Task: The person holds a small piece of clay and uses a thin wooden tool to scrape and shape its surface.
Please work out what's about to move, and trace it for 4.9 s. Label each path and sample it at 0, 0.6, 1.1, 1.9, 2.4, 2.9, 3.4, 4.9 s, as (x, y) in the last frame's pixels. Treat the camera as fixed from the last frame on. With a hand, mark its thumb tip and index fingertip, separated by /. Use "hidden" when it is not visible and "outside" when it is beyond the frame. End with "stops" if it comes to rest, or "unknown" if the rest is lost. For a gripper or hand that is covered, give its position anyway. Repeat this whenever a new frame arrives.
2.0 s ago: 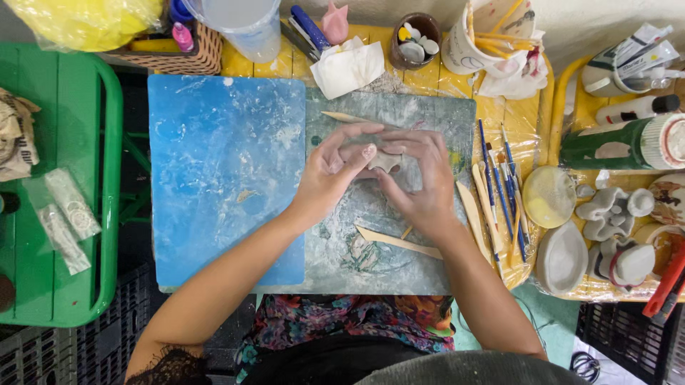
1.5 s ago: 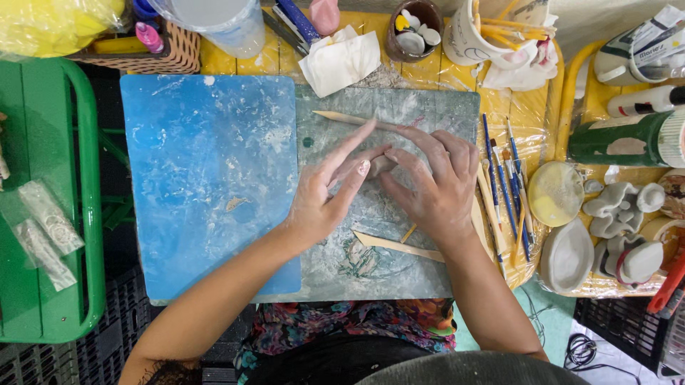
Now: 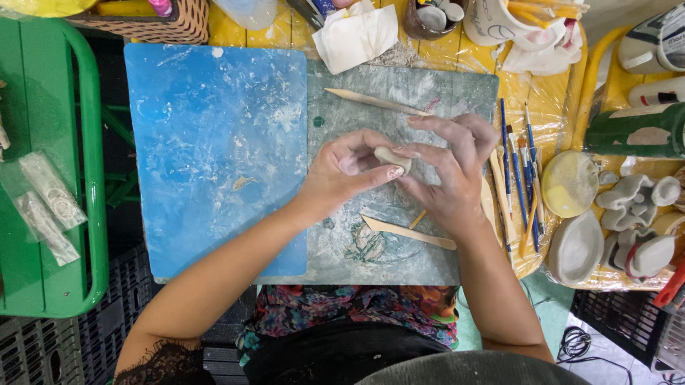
small gray clay piece: (393, 159) (404, 156) (398, 169) (394, 160) (394, 156) (393, 163) (382, 158) (390, 145)
left hand: (390, 174)/(393, 152) (376, 161)/(397, 144) (387, 181)/(406, 152) (387, 179)/(397, 144) (390, 184)/(391, 135) (389, 180)/(397, 151) (381, 170)/(386, 145) (379, 165)/(381, 135)
right hand: (386, 172)/(407, 147) (390, 169)/(413, 142) (391, 184)/(401, 147) (393, 178)/(399, 143) (391, 156)/(399, 144) (388, 159)/(411, 143) (402, 154)/(417, 144) (400, 153)/(407, 136)

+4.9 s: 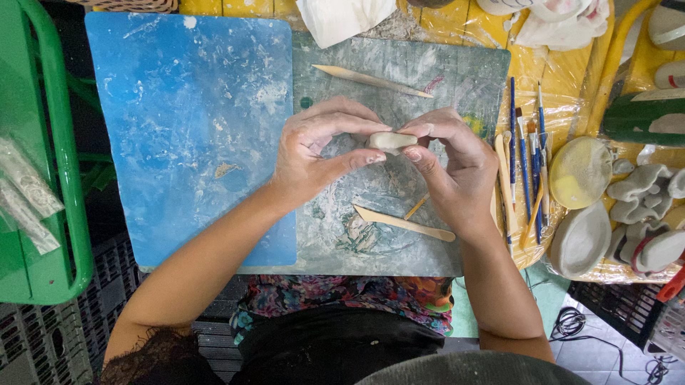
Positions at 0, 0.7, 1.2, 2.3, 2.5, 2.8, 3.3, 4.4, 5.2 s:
small gray clay piece: (392, 141) (395, 140) (389, 135) (392, 142) (389, 141) (387, 139) (383, 144) (389, 136) (391, 166)
left hand: (379, 163)/(383, 130) (375, 147)/(383, 128) (381, 151)/(389, 114) (387, 156)/(403, 142) (386, 156)/(397, 135) (382, 154)/(394, 129) (383, 148)/(402, 136) (370, 126)/(392, 110) (381, 173)/(396, 164)
right hand: (403, 150)/(412, 132) (402, 149)/(412, 131) (392, 151)/(406, 131) (398, 150)/(399, 131) (395, 148)/(396, 129) (392, 148)/(395, 129) (389, 151)/(392, 137) (389, 140)/(401, 120) (379, 173)/(385, 140)

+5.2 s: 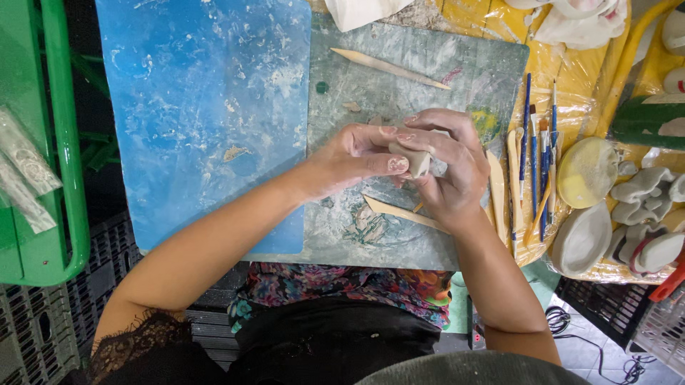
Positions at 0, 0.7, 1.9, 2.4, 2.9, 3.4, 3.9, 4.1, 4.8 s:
small gray clay piece: (411, 159) (406, 164) (404, 166) (402, 154) (409, 131) (405, 120) (405, 126) (412, 141) (411, 147)
left hand: (399, 166)/(414, 158) (398, 175)/(422, 157) (395, 180)/(419, 166) (398, 170)/(412, 171) (395, 134)/(416, 129) (396, 137)/(408, 113) (394, 135)/(412, 122) (398, 150)/(417, 140) (403, 159)/(416, 144)
right hand: (400, 166)/(408, 133) (390, 177)/(431, 117) (400, 173)/(427, 127) (395, 171)/(451, 100) (405, 150)/(455, 92) (451, 129)/(459, 121) (430, 139)/(449, 125) (414, 146)/(433, 126) (409, 154)/(430, 142)

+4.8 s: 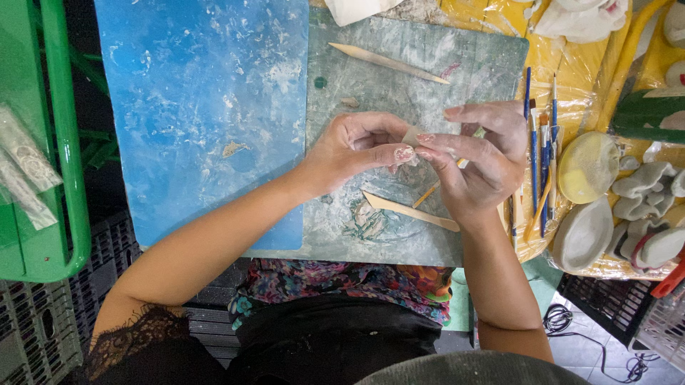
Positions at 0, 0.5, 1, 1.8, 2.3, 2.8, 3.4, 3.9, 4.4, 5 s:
small gray clay piece: (411, 144) (412, 138) (412, 139) (413, 137) (412, 143) (409, 144) (401, 137) (404, 131) (395, 123) (402, 166)
left hand: (403, 156)/(415, 141) (400, 145)/(424, 134) (396, 144)/(421, 137) (403, 149)/(418, 122) (405, 158)/(415, 130) (404, 156)/(412, 128) (395, 144)/(399, 123) (396, 149)/(408, 120) (389, 126)/(403, 126) (393, 164)/(411, 175)
right hand: (409, 151)/(429, 139) (415, 145)/(434, 124) (412, 153)/(440, 127) (429, 138)/(441, 127) (419, 139)/(434, 133) (444, 157)/(432, 133) (427, 172)/(426, 132) (433, 172)/(426, 130) (502, 114)/(514, 83) (450, 199)/(453, 189)

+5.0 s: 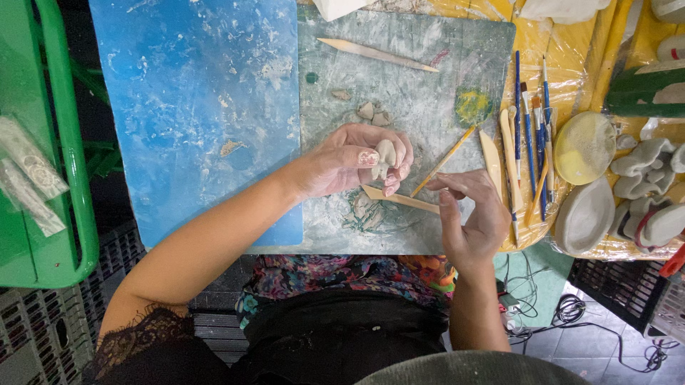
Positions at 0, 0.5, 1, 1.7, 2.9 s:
small gray clay piece: (384, 158) (389, 167) (409, 207) (420, 193) (398, 149)
left hand: (373, 157)/(395, 167) (377, 167)/(405, 165) (406, 208)/(415, 214) (409, 202)/(434, 194) (394, 164)/(409, 143)
right hand: (439, 190)/(441, 180) (439, 189)/(450, 174) (400, 67)/(386, 54) (399, 57)/(429, 51) (405, 209)/(404, 148)

